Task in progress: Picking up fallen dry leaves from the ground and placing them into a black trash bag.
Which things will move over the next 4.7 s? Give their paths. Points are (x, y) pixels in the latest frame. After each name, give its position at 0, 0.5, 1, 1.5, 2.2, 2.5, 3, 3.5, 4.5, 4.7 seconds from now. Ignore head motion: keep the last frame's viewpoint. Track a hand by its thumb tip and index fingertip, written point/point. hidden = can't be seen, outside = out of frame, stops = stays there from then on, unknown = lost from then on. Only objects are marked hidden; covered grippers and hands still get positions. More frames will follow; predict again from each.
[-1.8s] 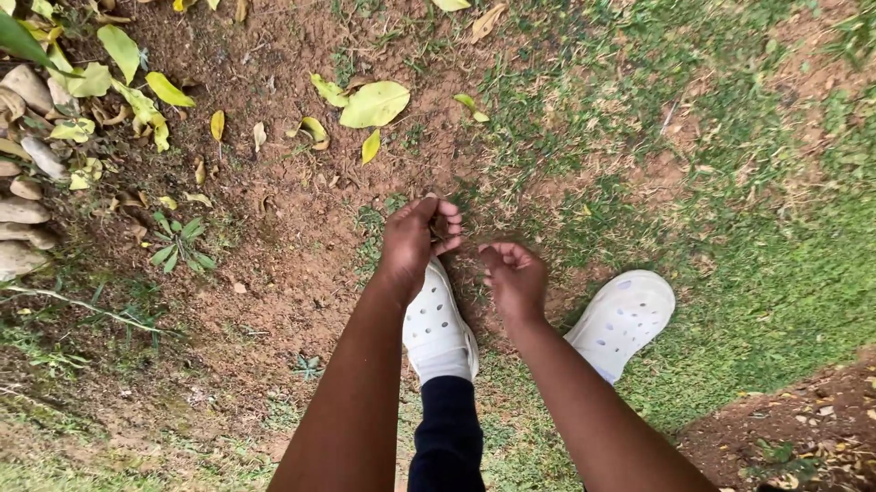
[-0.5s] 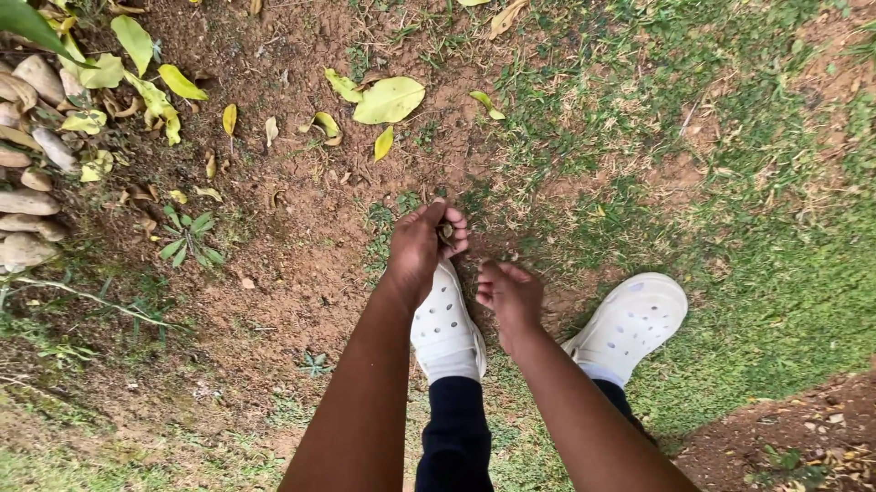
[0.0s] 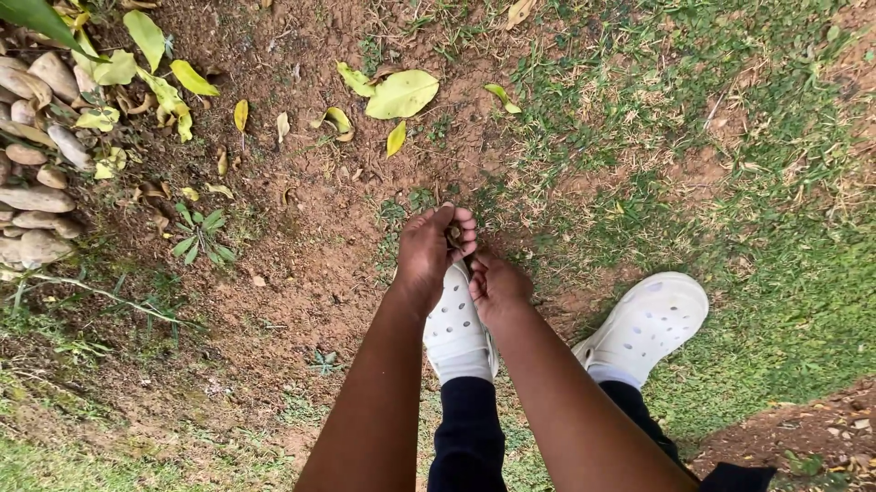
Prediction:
bunch of dry brown leaves: (454, 235) (471, 227) (454, 198) (468, 154) (475, 114) (508, 86) (514, 79) (555, 65) hidden hidden
small curled green leaf: (502, 97) (502, 97) (502, 97) (462, 158) (464, 129) (497, 104) (499, 96) hidden hidden hidden
dry tan leaf: (520, 11) (520, 11) (520, 11) (520, 11) (537, 21) (504, 68) (512, 68) hidden hidden hidden
narrow orange-brown leaf: hidden outside outside outside outside outside outside (542, 61) hidden hidden
left hand: (447, 206)/(465, 216) (461, 200)/(482, 207) (437, 166)/(462, 171) (439, 132)/(474, 122) (442, 79)/(474, 73) (468, 52)/(508, 43) (490, 36)/(524, 35) (516, 29)/(563, 16) unknown
right hand: (482, 252)/(479, 259) (484, 261)/(481, 245) (488, 156)/(501, 102) (494, 180)/(484, 155) (550, 79)/(556, 13) (571, 108)/(550, 96) (637, 13)/outside (609, 93)/(601, 72) unknown

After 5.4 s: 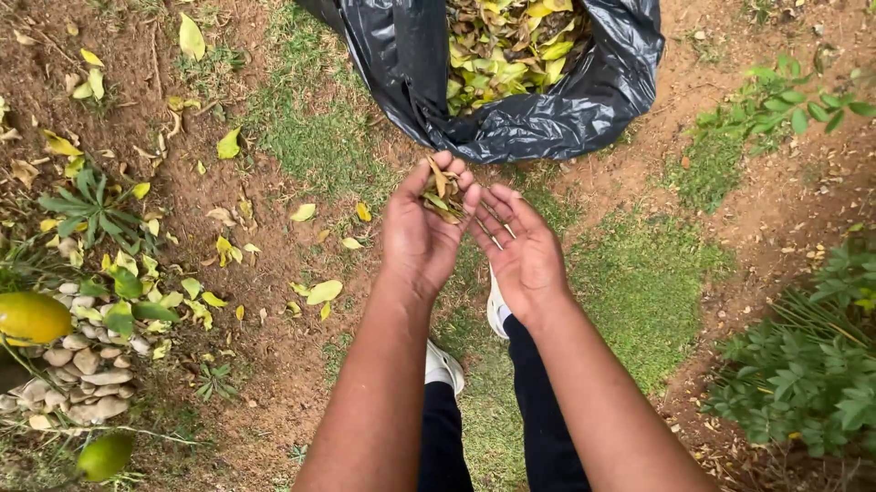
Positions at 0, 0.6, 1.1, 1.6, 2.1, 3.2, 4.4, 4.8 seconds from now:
bunch of dry brown leaves: (442, 195) (489, 29) hidden hidden hidden hidden hidden hidden
bunch of small dry leaf scraps: hidden hidden hidden hidden (565, 162) hidden (634, 178) (631, 176)
left hand: (423, 162)/(448, 157) (465, 12)/(487, 7) (595, 157)/(603, 153) (584, 114)/(586, 105) (557, 130)/(561, 120) (531, 151)/(540, 161) (635, 160)/(646, 171) (633, 158)/(644, 169)
right hand: (515, 198)/(495, 187) (575, 94)/(563, 90) (595, 181)/(592, 180) (567, 175)/(566, 166) (563, 171)/(565, 157) (557, 149)/(565, 140) (680, 177)/(699, 163) (663, 190)/(683, 175)

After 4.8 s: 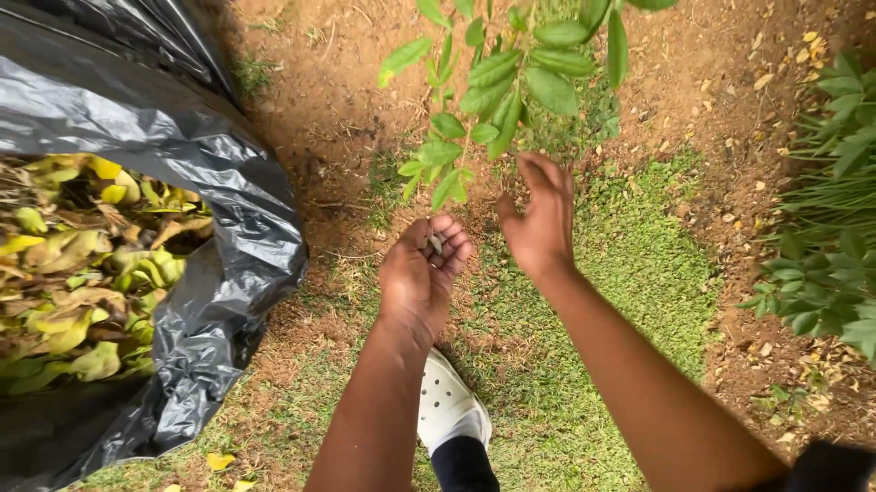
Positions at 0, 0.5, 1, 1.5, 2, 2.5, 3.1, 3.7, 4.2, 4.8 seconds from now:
bunch of small dry leaf scraps: (435, 246) (430, 252) (420, 266) (402, 335) (328, 353) (423, 308) (408, 310) (156, 348) hidden hidden
left hand: (420, 220)/(446, 222) (418, 225)/(441, 226) (401, 236)/(430, 235) (381, 308)/(407, 310) (306, 324)/(337, 323) (410, 277)/(439, 280) (393, 281)/(421, 274) (81, 345)/(122, 292) outside outside
right hand: (508, 201)/(518, 161) (512, 178)/(521, 133) (435, 326)/(427, 293) (465, 324)/(453, 313) (461, 265)/(474, 242) (504, 238)/(533, 198) (471, 282)/(487, 243) (267, 408)/(253, 388) outside/(79, 487) outside

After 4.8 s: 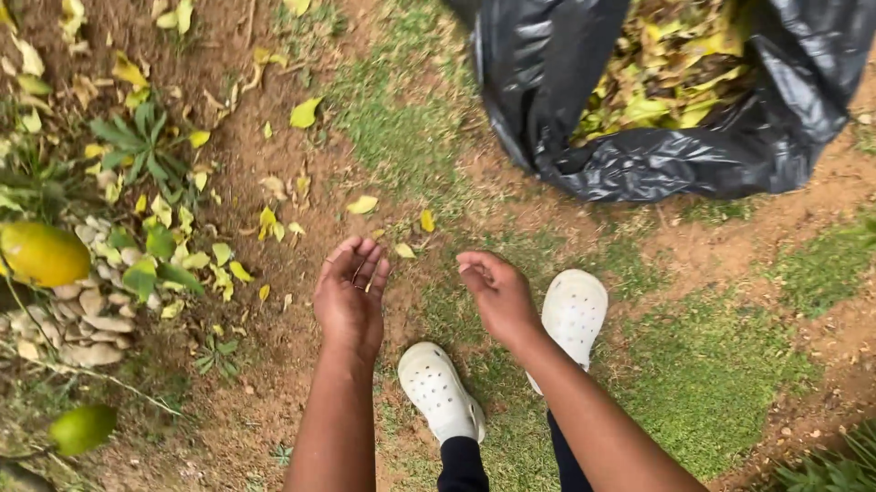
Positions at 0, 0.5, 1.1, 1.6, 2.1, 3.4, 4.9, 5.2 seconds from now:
golden yellow leaf: (427, 220) (427, 220) (386, 289) (375, 308) (374, 300) hidden hidden hidden
small pale oval leaf: (404, 250) (404, 250) (404, 250) (384, 262) (360, 301) (350, 299) hidden hidden
small ochre leaf: (376, 234) (376, 234) (376, 234) (376, 234) (376, 234) (358, 296) hidden hidden
broad pale yellow leaf: (361, 205) (361, 205) (361, 205) (361, 205) (361, 205) (335, 260) (342, 323) (365, 294)
left hand: (346, 251)/(355, 239) (377, 281)/(383, 272) (349, 280)/(370, 277) (343, 298)/(359, 292) (334, 292)/(349, 284) (321, 292)/(332, 280) (312, 317)/(324, 310) (333, 287)/(347, 276)
right hand: (464, 267)/(457, 257) (394, 254)/(410, 225) (384, 296)/(380, 294) (394, 291)/(391, 267) (377, 269)/(361, 249) (336, 285)/(324, 268) (376, 318)/(365, 296) (383, 295)/(373, 291)

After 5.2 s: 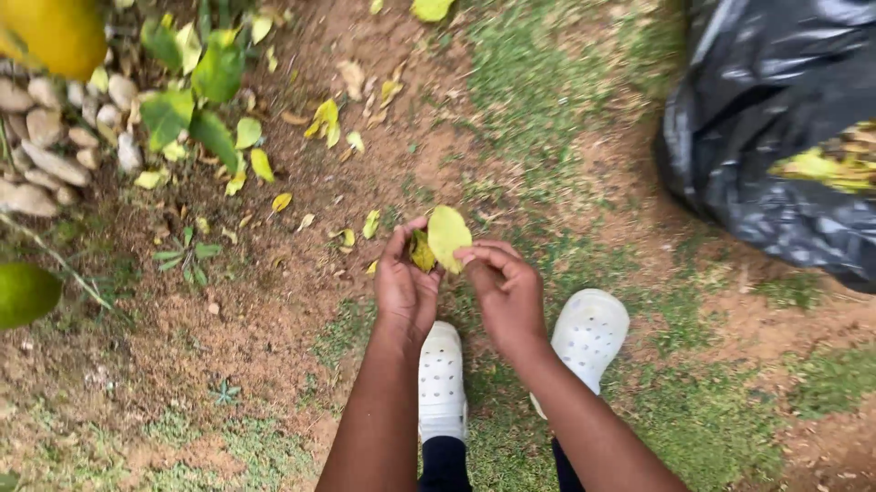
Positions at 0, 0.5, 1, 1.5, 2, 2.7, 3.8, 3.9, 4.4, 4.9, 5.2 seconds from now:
large pale yellow-green leaf: (449, 238) (759, 197) outside hidden hidden hidden hidden hidden hidden hidden hidden
left hand: (397, 230)/(417, 222) (729, 129)/(768, 138) outside (735, 114)/(717, 107) (458, 271)/(465, 251) (369, 292)/(374, 285) (385, 294)/(383, 265) (381, 290)/(383, 259) (383, 277)/(375, 263) (372, 285)/(379, 267) (381, 285)/(373, 272)
right hand: (473, 263)/(460, 254) outside outside (845, 142)/(789, 134) (531, 281)/(514, 274) (415, 289)/(413, 284) (421, 263)/(415, 261) (411, 258)/(404, 255) (371, 236)/(347, 222) (375, 243)/(367, 242) (369, 235)/(362, 232)

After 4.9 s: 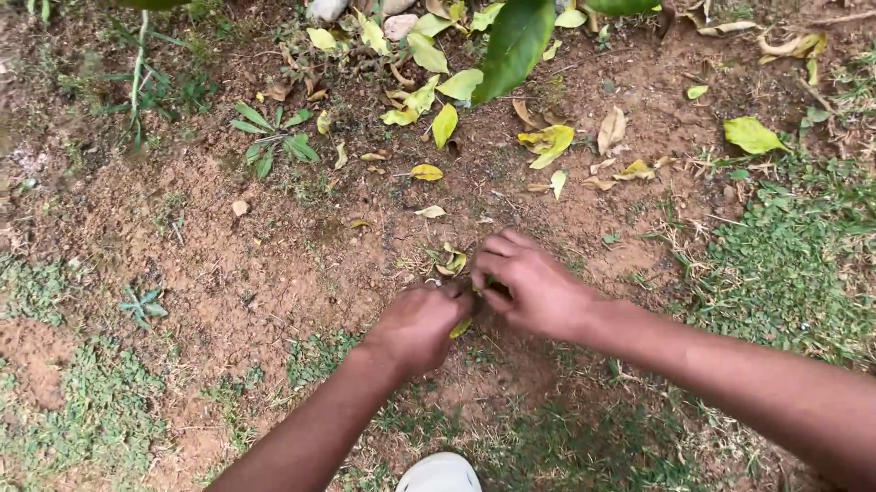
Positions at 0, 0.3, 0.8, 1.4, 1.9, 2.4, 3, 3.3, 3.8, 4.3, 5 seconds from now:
crumpled yellow-green leaf: (495, 284) (500, 261) (502, 272) (513, 269) (514, 249) (542, 231) (530, 249) (539, 245) hidden hidden hidden
curled yellow-brown leaf: (454, 262) (454, 262) (454, 262) (463, 246) (472, 230) (529, 229) (519, 249) (528, 243) (553, 214) (557, 207) (486, 260)
small pointed yellow leaf: (460, 328) (460, 328) (460, 328) (460, 328) (460, 328) (460, 328) (450, 328) (494, 260) (571, 231) (575, 224) (506, 270)
left hand: (433, 329)/(456, 316) (449, 340)/(454, 318) (431, 334)/(454, 316) (436, 269)/(447, 280) (466, 226)/(462, 218) (466, 285)/(462, 280) (440, 312)/(441, 310) (485, 263)/(480, 260) (498, 266)/(495, 254) (522, 237)/(515, 234) (427, 321)/(441, 309)
right hand: (491, 292)/(487, 284) (495, 278)/(492, 269) (498, 287)/(496, 278) (502, 285)/(501, 288) (519, 238)/(502, 224) (549, 181)/(514, 212) (522, 214)/(499, 239) (538, 203)/(511, 234) (572, 174)/(545, 198) (585, 168)/(550, 189) (493, 226)/(469, 250)

